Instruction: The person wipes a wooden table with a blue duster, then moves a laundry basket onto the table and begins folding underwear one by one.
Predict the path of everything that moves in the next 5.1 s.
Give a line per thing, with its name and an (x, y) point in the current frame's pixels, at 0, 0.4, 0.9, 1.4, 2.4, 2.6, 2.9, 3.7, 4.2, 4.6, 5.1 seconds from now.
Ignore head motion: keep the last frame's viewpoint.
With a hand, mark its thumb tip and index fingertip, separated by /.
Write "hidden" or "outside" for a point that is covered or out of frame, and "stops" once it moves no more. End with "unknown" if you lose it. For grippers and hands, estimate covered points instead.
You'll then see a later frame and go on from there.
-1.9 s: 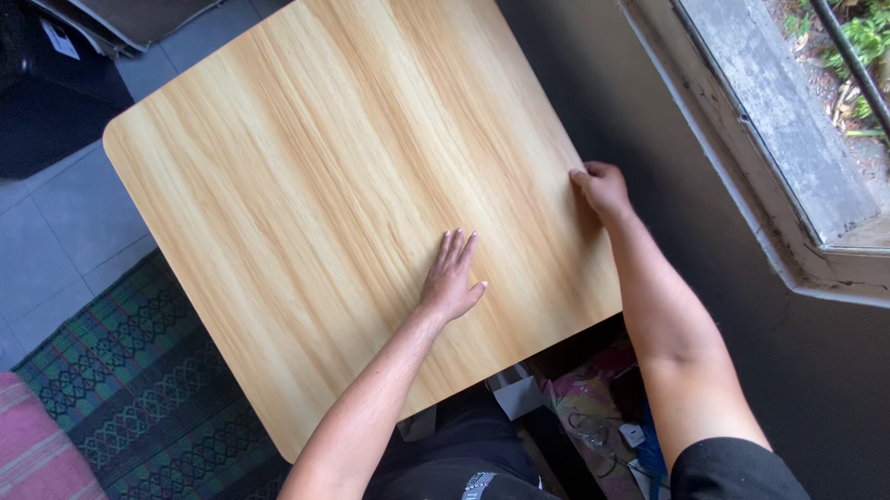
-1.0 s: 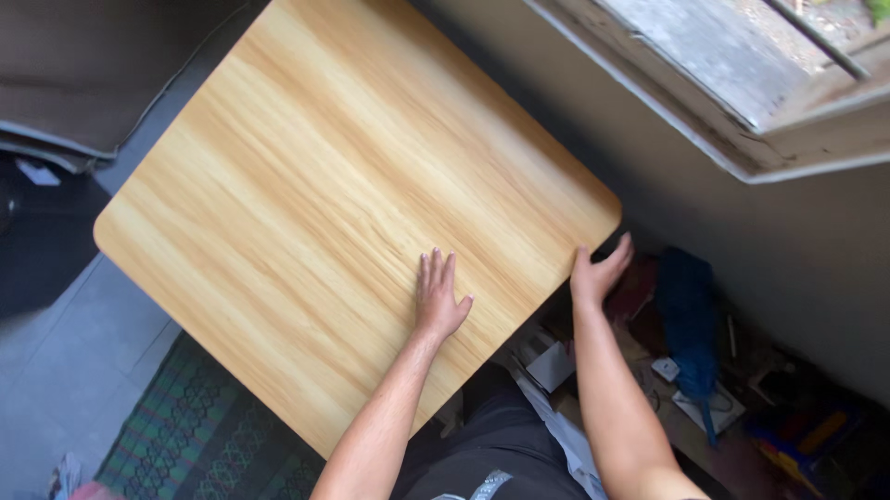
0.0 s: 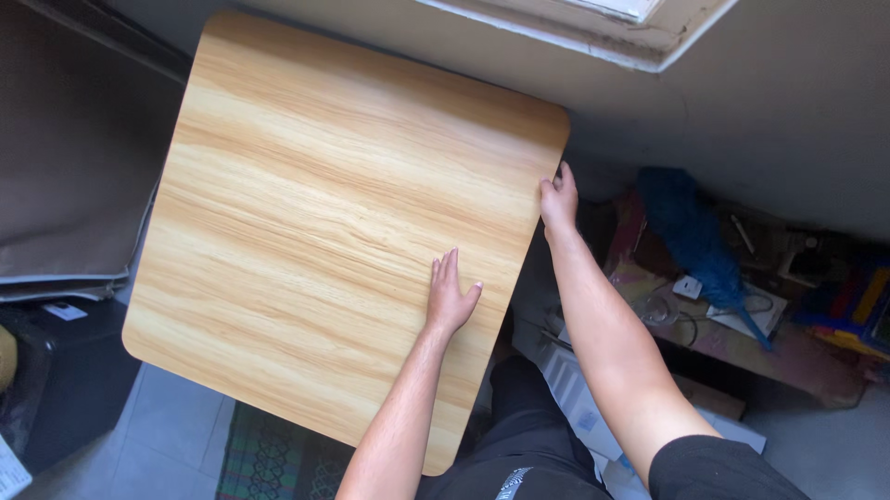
square wooden table: (348, 233) (343, 253) stops
blue fluffy duster: (695, 243) (695, 243) (695, 243) (695, 243) (690, 267) (587, 219) (471, 253) (436, 264) (508, 209) (276, 332) (506, 221)
left hand: (479, 285)/(451, 248) (467, 301)/(442, 258) (493, 337)/(476, 287) (585, 353)/(586, 306) (572, 360)/(573, 315) (526, 364)/(525, 317) (416, 363)/(416, 329) (331, 385)/(329, 355) (319, 402)/(314, 375) (328, 420)/(319, 395) (325, 413)/(319, 386)
right hand: (545, 178)/(559, 164) (526, 245)/(546, 219) (548, 311)/(568, 283) (642, 316)/(660, 302) (714, 359)/(728, 340) (604, 341)/(620, 315) (501, 341)/(501, 323) (469, 353)/(466, 334) (522, 308)/(519, 288) (396, 342)/(392, 334) (509, 314)/(506, 302)

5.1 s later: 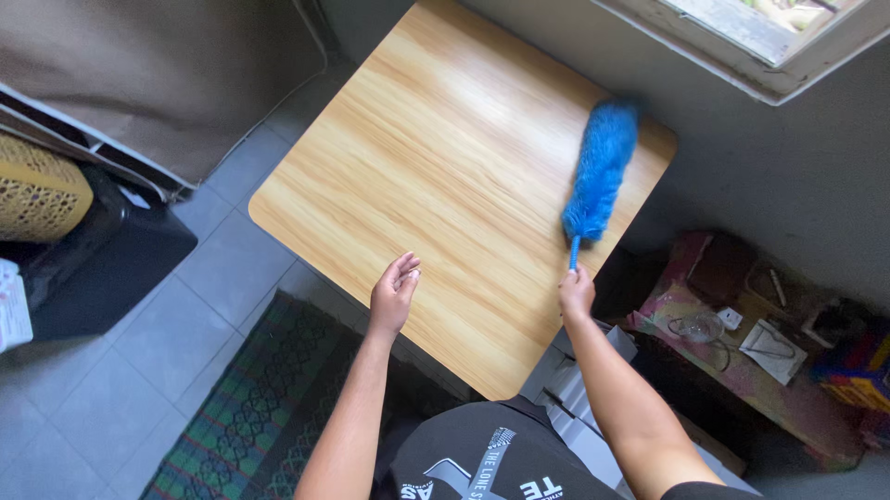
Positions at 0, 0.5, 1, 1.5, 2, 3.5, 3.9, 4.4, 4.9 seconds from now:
blue fluffy duster: (597, 181) (360, 213) (559, 206) (358, 157) (588, 171) (411, 154) (528, 310) (359, 212) (492, 287)
left hand: (414, 274)/(411, 255) (353, 256)/(355, 237) (337, 233)/(341, 215) (339, 189)/(343, 174) (398, 166)/(406, 155) (389, 139)/(409, 136) (380, 207)/(400, 203) (345, 244)/(367, 236) (308, 197)/(332, 192)
right hand: (572, 263)/(568, 257) (443, 277)/(442, 275) (516, 282)/(510, 287) (428, 229)/(430, 226) (523, 242)/(522, 246) (407, 263)/(416, 261) (439, 348)/(446, 351) (375, 321)/(383, 320) (411, 327)/(411, 323)

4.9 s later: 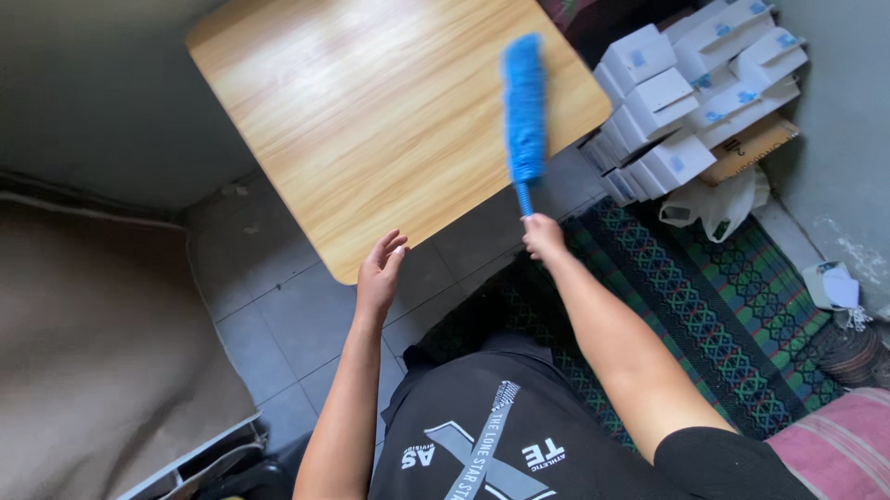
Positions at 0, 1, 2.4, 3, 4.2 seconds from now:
blue fluffy duster: (524, 122) (327, 204) (422, 57) (378, 43) (263, 76)
left hand: (401, 248)/(397, 230) (318, 298)/(318, 278) (337, 176)/(334, 165) (301, 171)/(302, 159) (264, 170)/(267, 159)
right hand: (527, 220)/(521, 221) (417, 271)/(419, 273) (476, 143)/(470, 149) (393, 154)/(389, 162) (352, 136)/(352, 128)

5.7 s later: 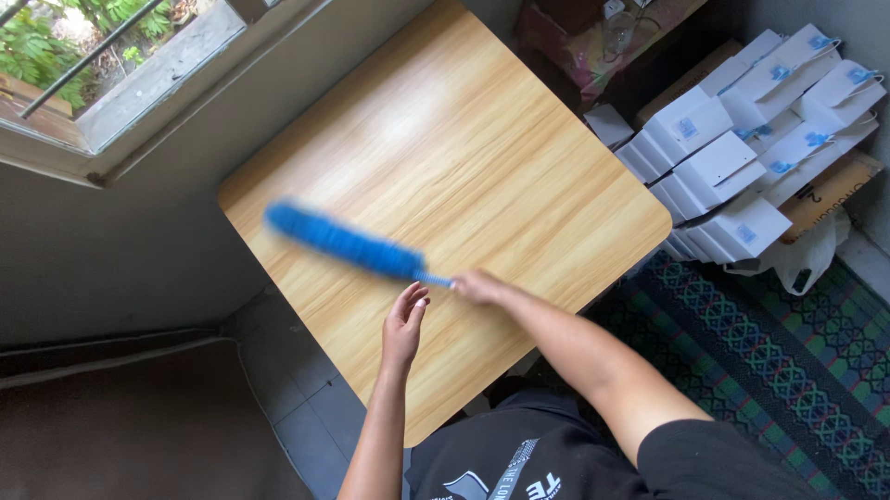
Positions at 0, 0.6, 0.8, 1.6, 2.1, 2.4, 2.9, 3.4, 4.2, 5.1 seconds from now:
blue fluffy duster: (356, 246) (561, 149) (614, 183) (410, 264) (451, 241) (390, 321) (567, 156) (387, 338) (376, 351) (402, 374)
left hand: (422, 303)/(419, 285) (437, 317)/(434, 297) (420, 337)/(418, 316) (383, 381)/(384, 357) (418, 356)/(417, 333) (443, 341)/(441, 318) (445, 358)/(438, 338) (438, 373)/(431, 351) (412, 436)/(410, 409) (463, 425)/(460, 397)
right hand: (455, 287)/(452, 284) (582, 256)/(576, 263) (567, 272)/(560, 279) (502, 340)/(506, 336) (504, 346)/(509, 340) (509, 354)/(515, 348) (586, 268)/(588, 269) (500, 344)/(500, 335) (500, 398)/(500, 388) (536, 412)/(534, 401)

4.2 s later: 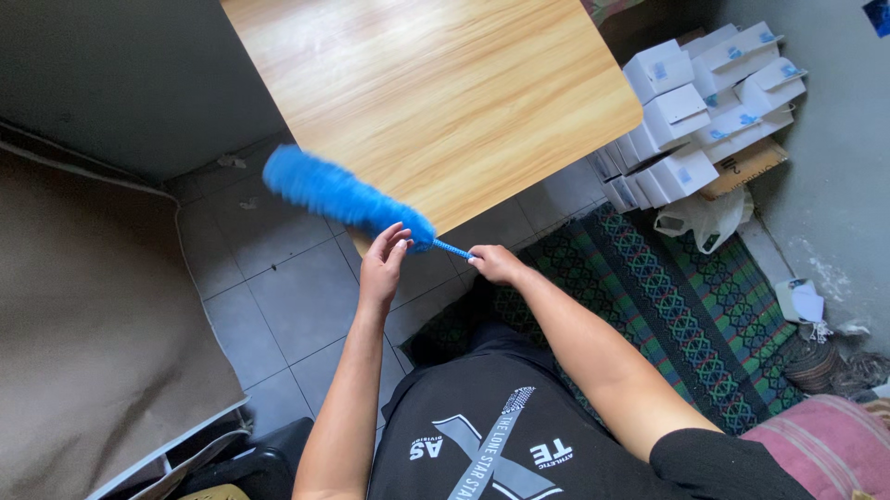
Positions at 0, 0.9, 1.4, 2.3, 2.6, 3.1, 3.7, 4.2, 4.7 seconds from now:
blue fluffy duster: (359, 203) (385, 221) (607, 99) (546, 63) (469, 87) (467, 94) (329, 123) (337, 25) (313, 109)
left hand: (404, 241)/(403, 224) (452, 240)/(449, 221) (508, 219)/(501, 203) (437, 199)/(430, 185) (413, 175)/(409, 161) (404, 168)/(402, 154) (381, 130)/(373, 119) (393, 146)/(383, 140) (390, 161)/(377, 155)
right hand: (470, 261)/(469, 256) (502, 270)/(500, 265) (634, 204)/(625, 206) (561, 166)/(555, 169) (493, 186)/(491, 190) (526, 172)/(530, 176) (435, 153)/(437, 158) (423, 72)/(424, 77) (414, 80)/(410, 82)

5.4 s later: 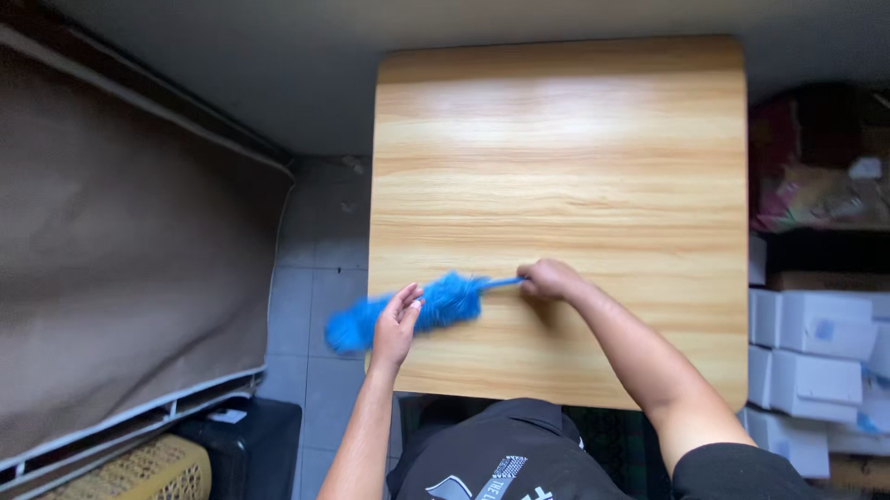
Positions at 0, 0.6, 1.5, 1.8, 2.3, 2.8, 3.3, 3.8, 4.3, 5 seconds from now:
blue fluffy duster: (414, 308) (537, 231) (523, 292) (488, 314) (516, 290) (739, 253) (526, 315) (724, 352) (743, 359) (748, 133)
left hand: (418, 304)/(416, 284) (422, 323)/(429, 301) (472, 355)/(480, 332) (526, 363)/(532, 339) (545, 360)/(545, 337) (536, 361)/(535, 336) (545, 339)/(552, 316) (550, 322)/(564, 305) (555, 304)/(563, 288) (586, 282)/(584, 263)
right hand: (523, 283)/(522, 279) (543, 338)/(545, 349) (537, 396)/(541, 400) (577, 400)/(581, 392) (591, 378)/(588, 368) (704, 346)/(702, 333) (620, 390)/(620, 374) (681, 448)/(670, 450) (759, 457)/(767, 446) (747, 200)/(746, 201)

